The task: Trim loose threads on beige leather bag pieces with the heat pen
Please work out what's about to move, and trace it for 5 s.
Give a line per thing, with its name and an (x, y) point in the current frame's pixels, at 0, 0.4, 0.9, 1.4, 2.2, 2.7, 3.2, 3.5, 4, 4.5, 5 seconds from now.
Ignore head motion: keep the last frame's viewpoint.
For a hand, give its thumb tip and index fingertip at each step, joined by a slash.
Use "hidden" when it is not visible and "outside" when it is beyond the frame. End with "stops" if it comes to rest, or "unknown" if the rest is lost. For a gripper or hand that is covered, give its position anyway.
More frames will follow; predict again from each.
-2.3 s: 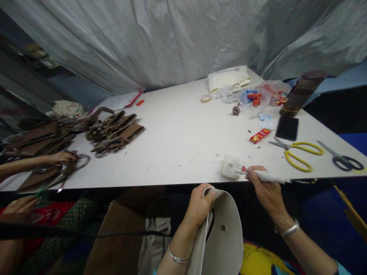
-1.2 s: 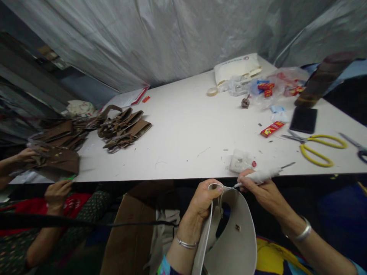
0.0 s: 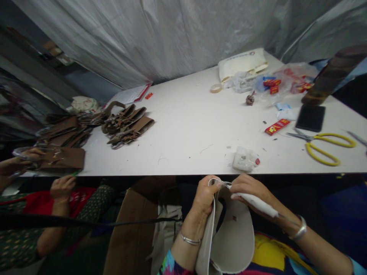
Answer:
white wrapped heat pen: (258, 203) (247, 204) (247, 209) (243, 206) (243, 208) (264, 216) (258, 231) (254, 243) (247, 234) (243, 232) (247, 229)
beige leather bag piece: (227, 229) (230, 237) (228, 247) (224, 246) (214, 227) (213, 232) outside outside outside outside outside
left hand: (225, 184)/(220, 184) (226, 188)/(225, 190) (226, 199)/(224, 196) (210, 202)/(210, 196) (226, 265)/(233, 266) (189, 249)/(193, 262) (108, 236)/(134, 233) (194, 230)/(188, 232) (211, 222)/(204, 228) (211, 209)/(208, 223) (212, 206)/(209, 223)
right hand: (234, 196)/(232, 196) (231, 194)/(228, 190) (226, 198)/(231, 197) (228, 197)/(231, 196) (229, 199)/(232, 198) (242, 203)/(246, 200) unknown

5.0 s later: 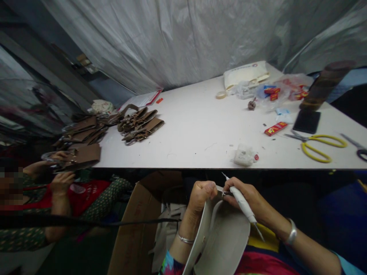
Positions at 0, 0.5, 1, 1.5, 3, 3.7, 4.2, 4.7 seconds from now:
white wrapped heat pen: (243, 204) (248, 203) (247, 198) (283, 177) (262, 158) (267, 167) (262, 166) (261, 166)
beige leather bag piece: (221, 235) (225, 228) (225, 228) (193, 207) (241, 195) (239, 191) stops
left hand: (215, 182)/(211, 200) (225, 204)/(223, 182) (226, 192)/(227, 187) (194, 172)/(192, 176) (238, 187)/(238, 187) (237, 183)/(238, 184) stops
right hand: (225, 196)/(226, 194) (227, 190)/(228, 189) (224, 188)/(229, 189) (260, 167)/(253, 168) (254, 154)/(254, 150) (258, 162)/(256, 158) (254, 161)/(252, 157) (253, 160)/(252, 158)

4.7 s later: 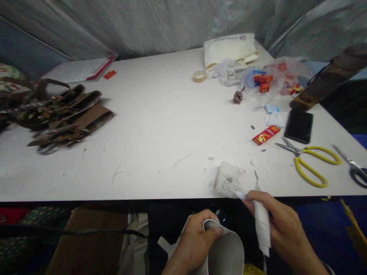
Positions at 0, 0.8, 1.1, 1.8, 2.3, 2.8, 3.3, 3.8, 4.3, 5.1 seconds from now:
white wrapped heat pen: (262, 224) (255, 218) (255, 218) (269, 202) (256, 192) (300, 216) (291, 228) (281, 225) (277, 226) (261, 230)
beige leather bag piece: (221, 250) (220, 251) (220, 250) (220, 249) (222, 253) (223, 263) (224, 271) outside outside outside
small white glue tube with red end: (241, 195) (239, 194) (239, 193) (250, 181) (242, 178) (244, 180) stops
left hand: (217, 231)/(217, 231) (218, 230)/(217, 230) (218, 231)/(217, 230) (216, 230)/(216, 230) (216, 233)/(216, 234) (218, 236)/(218, 236) (221, 242)/(222, 239) (222, 243)/(222, 240) (227, 248)/(228, 245) (233, 260)/(231, 257)
right hand: (248, 206)/(245, 201) (262, 205)/(243, 199) (266, 205)/(243, 200) (252, 186)/(255, 181) (245, 181)/(243, 175) (269, 194)/(263, 184) (255, 207)/(254, 201) (245, 206)/(246, 200) (246, 222)/(246, 229) (234, 236)/(239, 246)

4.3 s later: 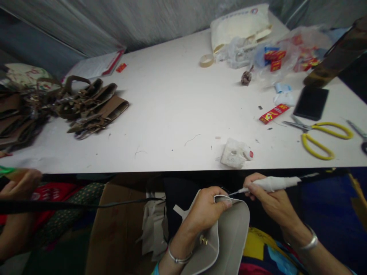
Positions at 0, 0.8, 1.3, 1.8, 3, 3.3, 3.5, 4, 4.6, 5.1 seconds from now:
white wrapped heat pen: (273, 183) (259, 187) (296, 180) (277, 183) (250, 181) (244, 177) (251, 206) (260, 213) (243, 213) (242, 227)
beige leather bag piece: (226, 237) (229, 235) (219, 217) (217, 217) (216, 231) (217, 232) (217, 233) (218, 240) (216, 256) outside
left hand: (230, 204)/(231, 202) (235, 211)/(233, 209) (217, 188)/(215, 189) (216, 189)/(211, 189) (219, 193)/(215, 192) (220, 190)/(214, 190) (217, 189)/(211, 190) (217, 195)/(214, 196) (218, 207)/(214, 202) (219, 215)/(214, 208)
right hand: (247, 181)/(246, 188) (235, 191)/(240, 200) (261, 166)/(258, 168) (249, 168)/(249, 169) (228, 182)/(229, 187) (226, 179)/(225, 182) (224, 200)/(222, 201) (238, 197)/(230, 188) (220, 208)/(222, 201) (220, 217)/(222, 209)

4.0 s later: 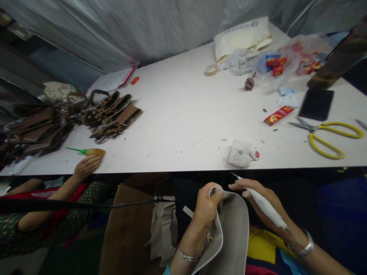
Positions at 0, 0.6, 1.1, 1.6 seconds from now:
white wrapped heat pen: (266, 207) (250, 209) (250, 220) (251, 225)
beige leather bag piece: (227, 234) (225, 248) outside outside
left hand: (224, 192)/(221, 193) (226, 204)/(222, 199) (227, 211)/(221, 204) (229, 215)/(221, 207)
right hand: (244, 192)/(236, 185) (228, 203)/(229, 197) (227, 211)/(229, 204) (229, 214)/(231, 209)

